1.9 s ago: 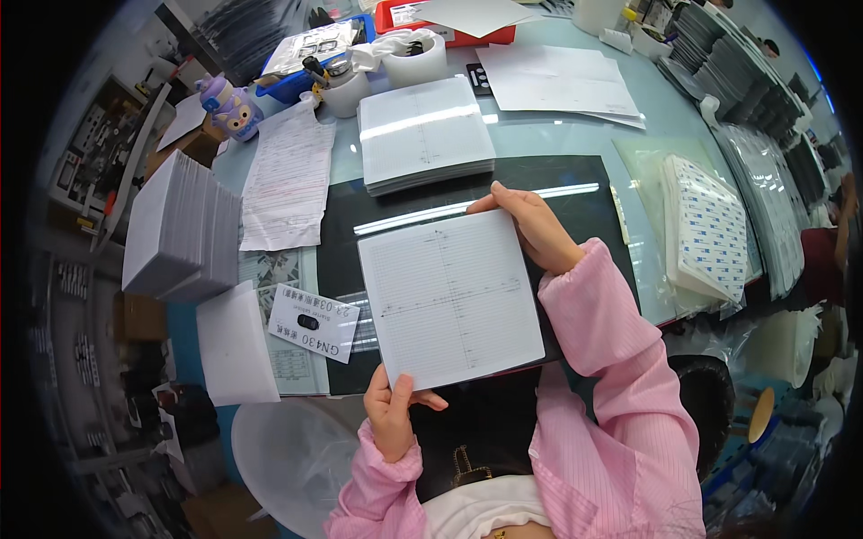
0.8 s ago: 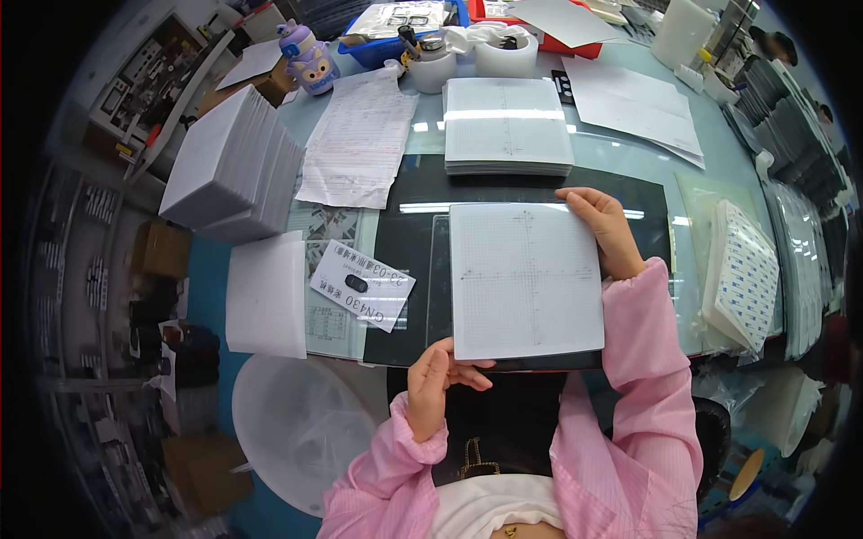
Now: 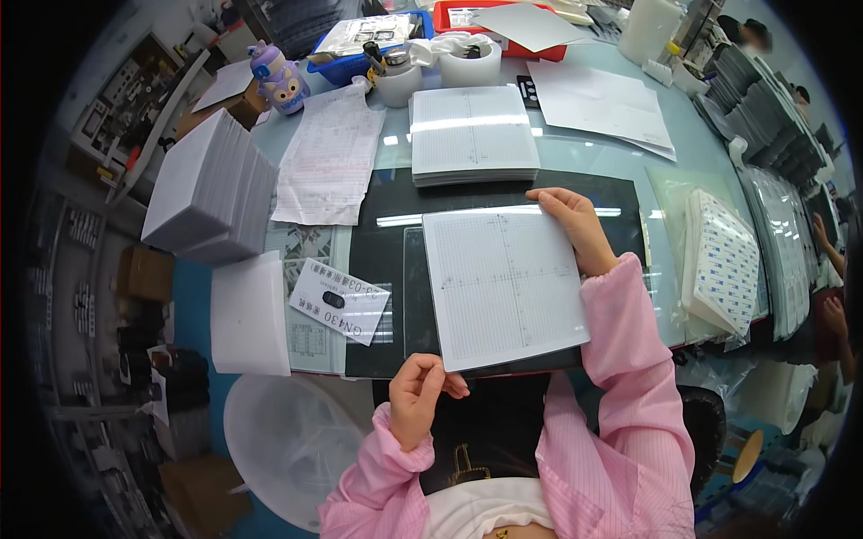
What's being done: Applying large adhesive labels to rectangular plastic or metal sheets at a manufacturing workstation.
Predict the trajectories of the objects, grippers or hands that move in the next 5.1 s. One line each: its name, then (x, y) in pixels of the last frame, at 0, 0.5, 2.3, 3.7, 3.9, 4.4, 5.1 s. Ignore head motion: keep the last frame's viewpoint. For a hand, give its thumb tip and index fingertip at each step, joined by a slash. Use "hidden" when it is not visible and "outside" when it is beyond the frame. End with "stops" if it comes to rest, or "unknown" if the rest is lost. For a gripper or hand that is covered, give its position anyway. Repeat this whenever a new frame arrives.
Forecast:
square grey sheet with printed grid: (507, 286) (506, 288) (637, 99) (537, 258) (517, 267) (492, 281) (596, 312)
clear protective film: (504, 288) (502, 297) (228, 465) (295, 451) hidden hidden hidden
left hand: (438, 365)/(446, 369) (470, 360)/(486, 346) (212, 513)/(229, 513) (304, 420)/(304, 414) (299, 415)/(305, 409) (485, 379)/(488, 352) (531, 375)/(548, 373)
right hand: (540, 195)/(529, 198) (538, 191)/(536, 216) (680, 84)/(672, 77) (571, 181)/(587, 218) (553, 189)/(572, 223) (542, 193)/(548, 236) (590, 184)/(570, 235)

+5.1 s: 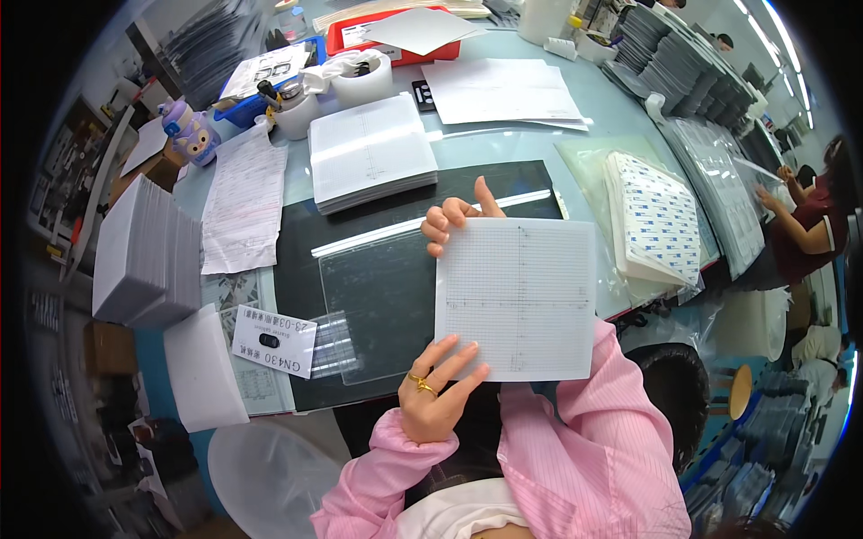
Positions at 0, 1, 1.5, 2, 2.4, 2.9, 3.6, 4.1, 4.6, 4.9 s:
square grey sheet with printed grid: (516, 299) (510, 291) (509, 288) (379, 278) (513, 286) (496, 257) outside (388, 47) (491, 294) (531, 283)
left hand: (467, 376)/(482, 370) (498, 381)/(488, 342) (447, 340)/(456, 307) (382, 347)/(372, 330) (479, 368)/(505, 353) (449, 331)/(456, 309) (391, 325)/(399, 313) (420, 345)/(362, 288) (455, 346)/(486, 325) (514, 365)/(539, 339)
right hand: (487, 174)/(472, 230) (573, 160)/(555, 205) (589, 157)/(549, 179) (440, 218)/(435, 214) (501, 167)/(492, 211) (503, 171)/(477, 192) outside (524, 126)/(493, 116) (476, 163)/(443, 199) (497, 160)/(499, 210)

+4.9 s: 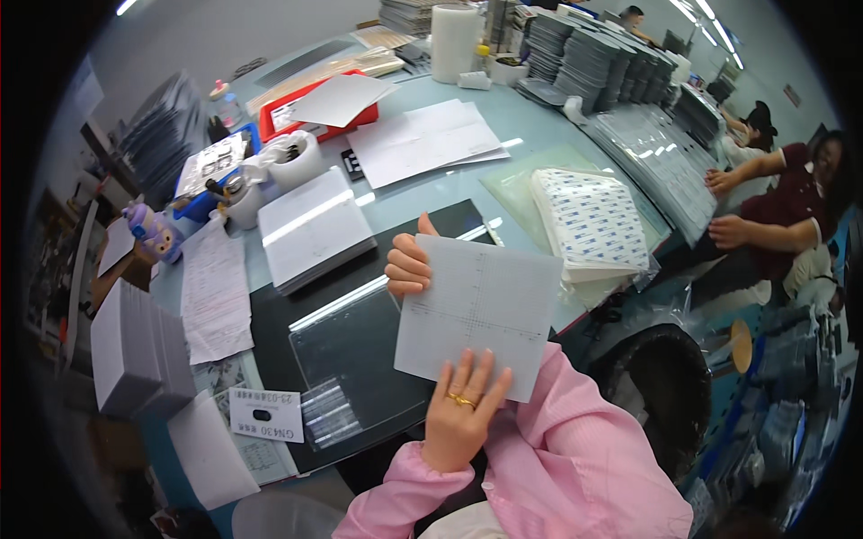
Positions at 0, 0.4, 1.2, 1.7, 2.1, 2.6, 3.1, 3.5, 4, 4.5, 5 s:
square grey sheet with printed grid: (477, 317) (490, 306) (485, 307) (486, 307) (479, 317) (346, 345) (405, 346) (403, 345) (404, 346) (405, 343) (416, 344)
left hand: (482, 394)/(497, 365) (528, 421)/(539, 400) (533, 424)/(542, 408) (532, 425)/(543, 411) (486, 393)/(504, 367) (350, 409)/(345, 396) (387, 414)/(397, 393) (384, 411)/(398, 395) (385, 410)/(397, 394) (387, 406)/(399, 391) (379, 409)/(377, 392)
right hand: (425, 213)/(433, 260) (448, 201)/(450, 246) (448, 206)/(449, 247) (445, 206)/(446, 246) (436, 211)/(434, 254) (380, 255)/(381, 270) (405, 230)/(368, 261) (399, 238)/(371, 256) (399, 240)/(374, 258) (400, 239)/(379, 256) (411, 228)/(378, 261)

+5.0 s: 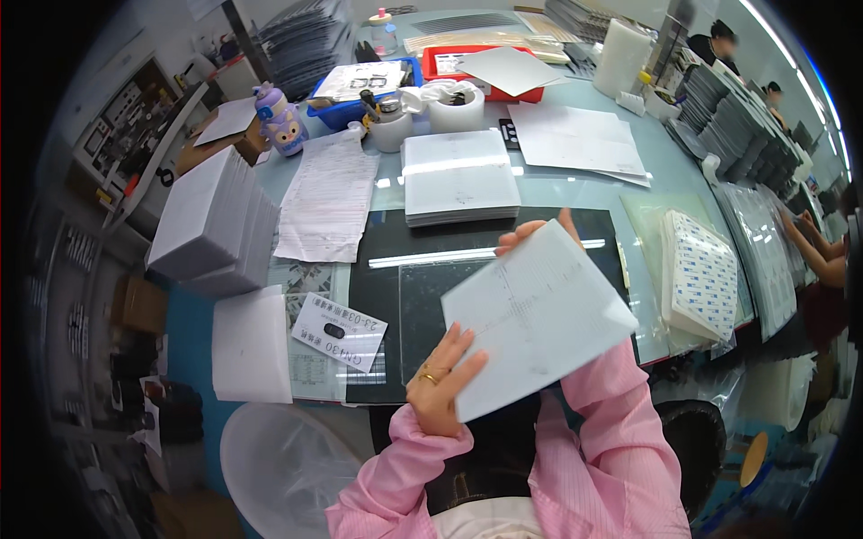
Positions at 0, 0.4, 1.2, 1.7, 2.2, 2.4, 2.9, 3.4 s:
square grey sheet with printed grid: (535, 319) (485, 312) (470, 323) (468, 326) (470, 323) (469, 320) (461, 326) (475, 317)
left hand: (470, 368)/(481, 351) (477, 384)/(496, 380) (491, 415)/(494, 386) (485, 374)/(486, 335) (499, 336)/(480, 273) (496, 337)/(477, 275) (521, 335)/(510, 277) (553, 356)/(547, 303)
right hand: (566, 213)/(529, 230) (521, 254)/(518, 250) (505, 274)/(512, 262) (500, 284)/(514, 268) (497, 282)/(520, 277) (500, 284)/(523, 284) (510, 265)/(509, 259) (509, 264)/(509, 264)

